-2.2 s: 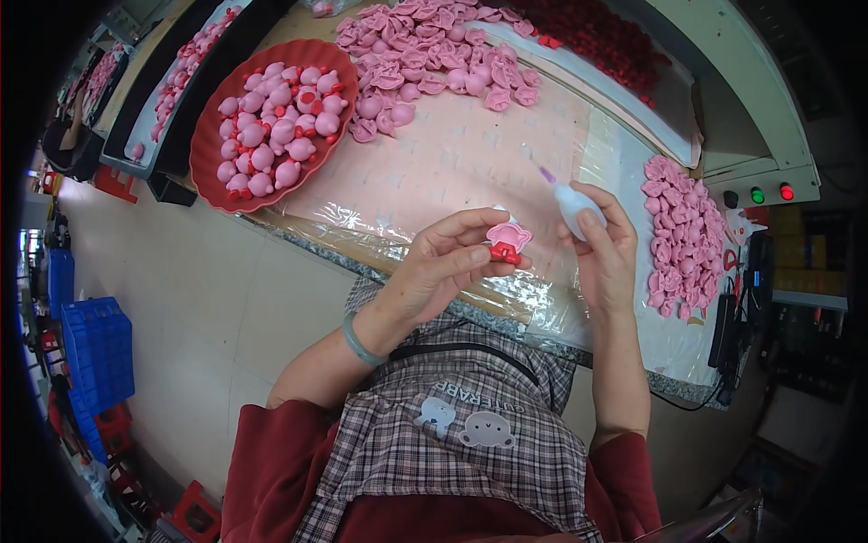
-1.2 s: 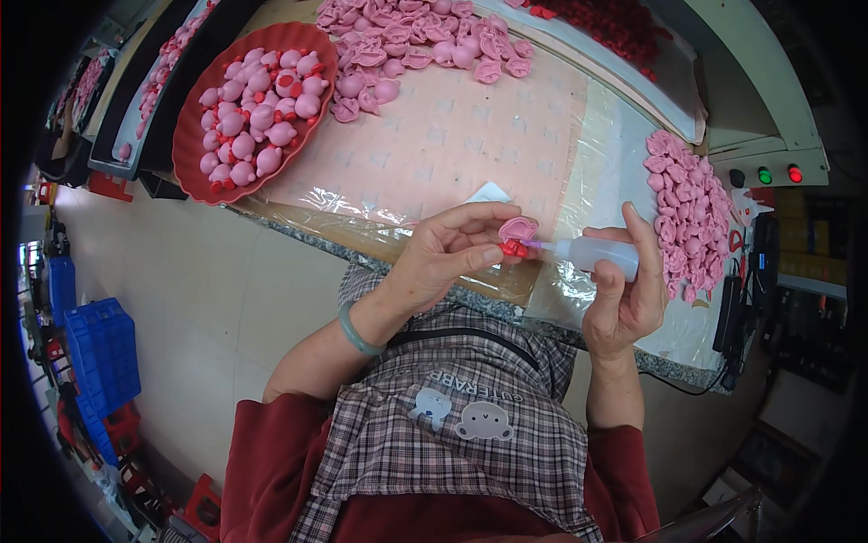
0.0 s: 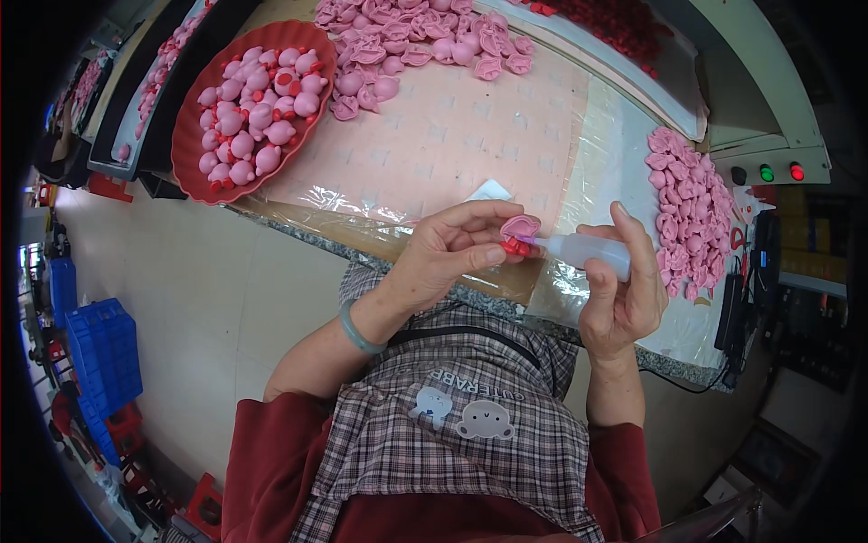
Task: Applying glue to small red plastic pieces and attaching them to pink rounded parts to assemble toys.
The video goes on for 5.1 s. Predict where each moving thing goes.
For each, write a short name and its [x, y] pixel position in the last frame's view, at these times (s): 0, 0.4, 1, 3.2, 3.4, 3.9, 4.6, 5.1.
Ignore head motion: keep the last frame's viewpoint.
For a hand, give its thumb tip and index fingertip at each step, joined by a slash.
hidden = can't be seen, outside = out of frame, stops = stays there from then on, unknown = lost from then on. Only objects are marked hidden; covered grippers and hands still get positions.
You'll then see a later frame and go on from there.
glue bottle with purple nozzle: [590, 252] [593, 252] [592, 250] [599, 253] [601, 253] [601, 254] [603, 250] [611, 250]
right hand: [590, 255]/[617, 202] [586, 255]/[619, 204] [589, 253]/[616, 199] [589, 259]/[631, 218] [587, 260]/[632, 217] [601, 256]/[634, 214] [601, 252]/[633, 210] [604, 253]/[643, 216]

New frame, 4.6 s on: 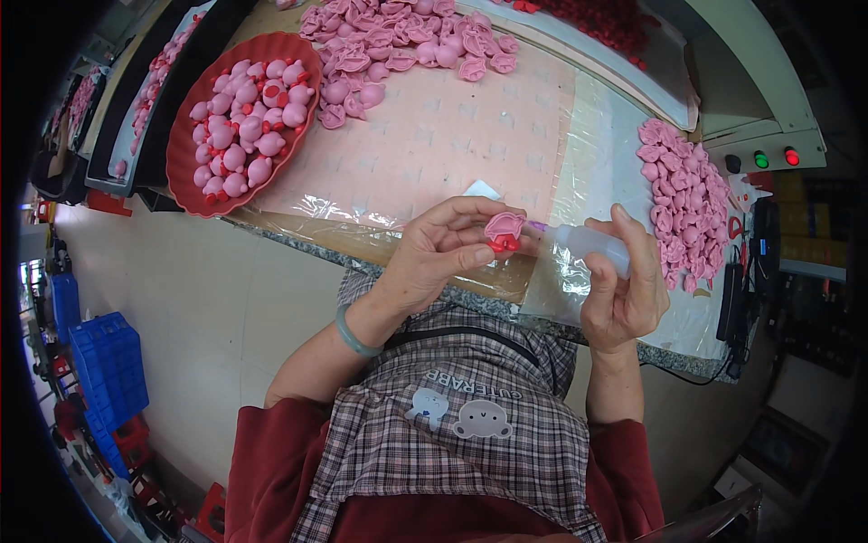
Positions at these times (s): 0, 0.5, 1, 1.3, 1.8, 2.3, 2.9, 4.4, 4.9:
left hand: [492, 253]/[503, 204] [492, 250]/[501, 202] [493, 249]/[501, 200] [492, 247]/[502, 202] [489, 245]/[501, 198] [491, 247]/[502, 199] [493, 252]/[507, 204] [487, 235]/[504, 200] [488, 237]/[505, 202]

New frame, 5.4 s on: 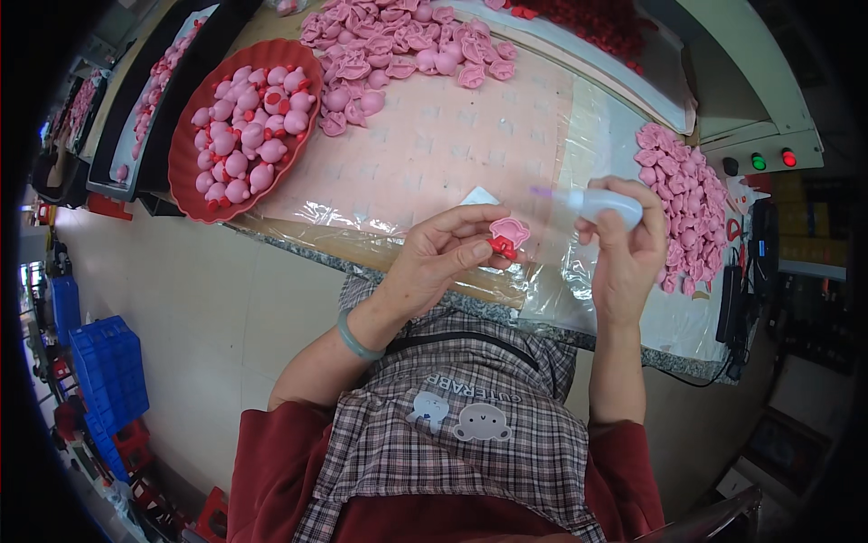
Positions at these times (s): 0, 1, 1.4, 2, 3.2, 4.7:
pink toy half with red feet: [507, 238] [505, 245] [505, 246] [507, 246] [512, 259] [501, 246]
glue bottle with purple nozzle: [601, 206] [488, 139] stops
pink rounded half shell: hidden hidden [636, 155] [597, 184] [532, 249] [510, 239]
left hand: [487, 243]/[505, 207] [487, 252]/[505, 220] [485, 253]/[504, 221] [487, 253]/[506, 221] [500, 260]/[508, 231] [494, 244]/[498, 215]
right hand: [602, 209]/[610, 181] [641, 167]/[648, 155] [633, 162]/[640, 154] [595, 184]/[602, 176] [536, 268]/[538, 235] [511, 253]/[517, 217]

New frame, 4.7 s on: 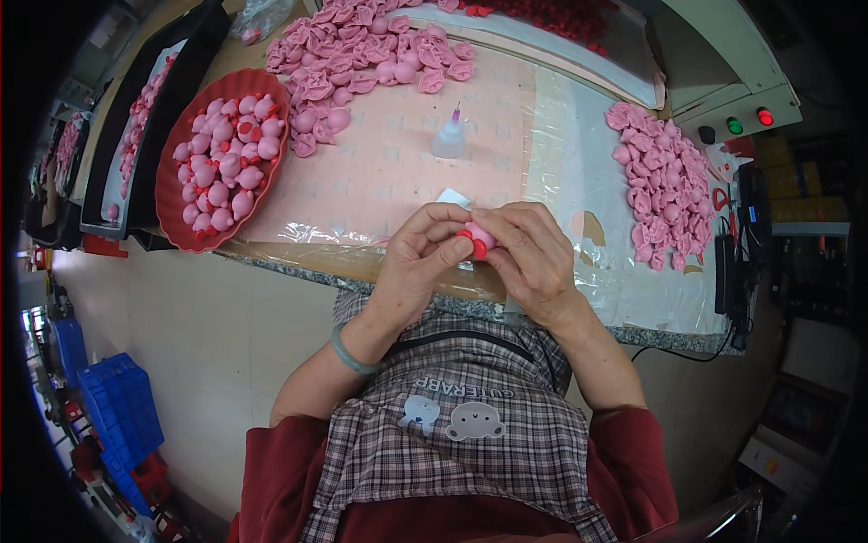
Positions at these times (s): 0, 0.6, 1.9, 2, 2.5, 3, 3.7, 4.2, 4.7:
pink toy half with red feet: [473, 243] [478, 242] [496, 256] [496, 257] [495, 250] [472, 245] stops
left hand: [466, 241]/[468, 212] [463, 247]/[468, 218] [478, 263]/[477, 251] [478, 262]/[477, 251] [484, 262]/[480, 238] [473, 256]/[478, 223] [473, 265]/[480, 236] stops
right hand: [486, 249]/[484, 212] [483, 253]/[484, 215] [491, 270]/[491, 234] unknown

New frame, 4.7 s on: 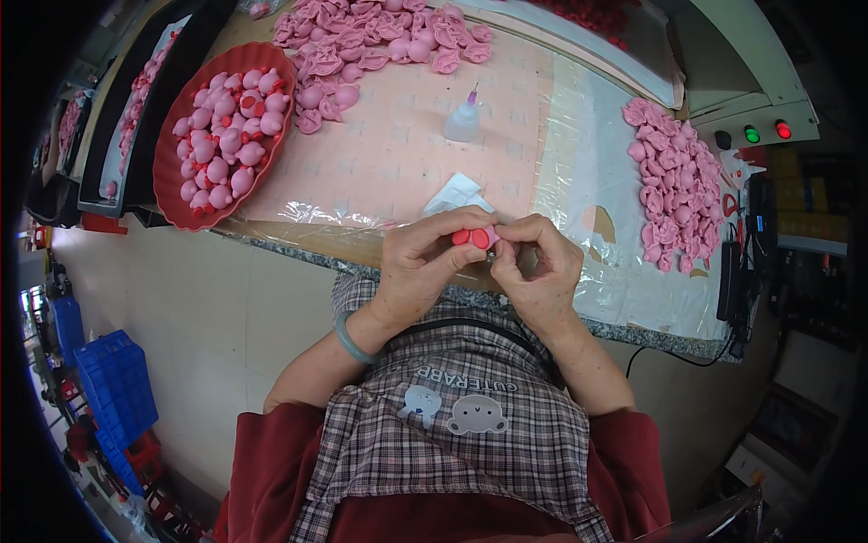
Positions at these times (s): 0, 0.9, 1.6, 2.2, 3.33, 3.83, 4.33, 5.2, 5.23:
pink toy half with red feet: [476, 238] [428, 211] [452, 226] [440, 216] [447, 212] [457, 227] stops
pink rounded half shell: [490, 235] [442, 212] [462, 222] [451, 214] [459, 213] [471, 225] [472, 228] [469, 221] [469, 221]
small white wiping cloth: [457, 194] [467, 201] [475, 209] [475, 208] [490, 228] [494, 240] stops
left hand: [482, 253]/[488, 222] [431, 226]/[432, 189] [459, 240]/[456, 208] [445, 230]/[439, 191] [445, 223]/[453, 189] [462, 243]/[463, 208] stops
right hand: [498, 240]/[505, 233] [480, 213]/[479, 193] [472, 214]/[478, 213] [473, 215]/[486, 208] [491, 221]/[489, 206] [489, 229]/[491, 218] [489, 232]/[493, 221] [488, 234]/[486, 214] [487, 235]/[485, 214]

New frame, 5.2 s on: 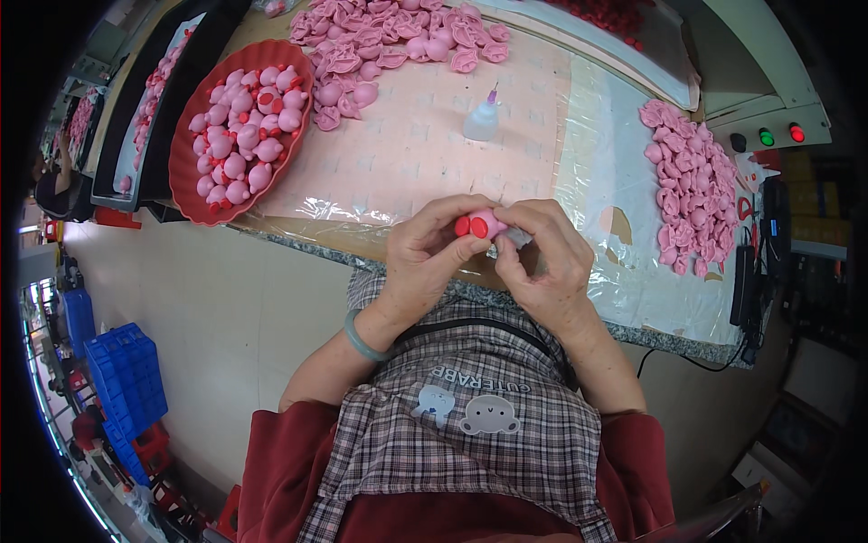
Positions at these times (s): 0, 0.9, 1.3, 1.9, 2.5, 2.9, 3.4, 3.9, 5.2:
pink toy half with red feet: [477, 225] [482, 235] [492, 230] [503, 241] [506, 239] [510, 245] stops
pink rounded half shell: [488, 220] [494, 232] [498, 223] [504, 233] [501, 232] [503, 239] stops
small white wiping cloth: [515, 238] [497, 206] stops
left hand: [486, 243]/[484, 203] [486, 250]/[490, 220] [495, 244]/[495, 204] [493, 251]/[500, 222] [491, 246]/[494, 230] stops
right hand: [506, 234]/[504, 213] [500, 242]/[505, 224] [508, 241]/[512, 215] [500, 247]/[509, 220] [506, 248]/[504, 215] [502, 251]/[505, 220] stops

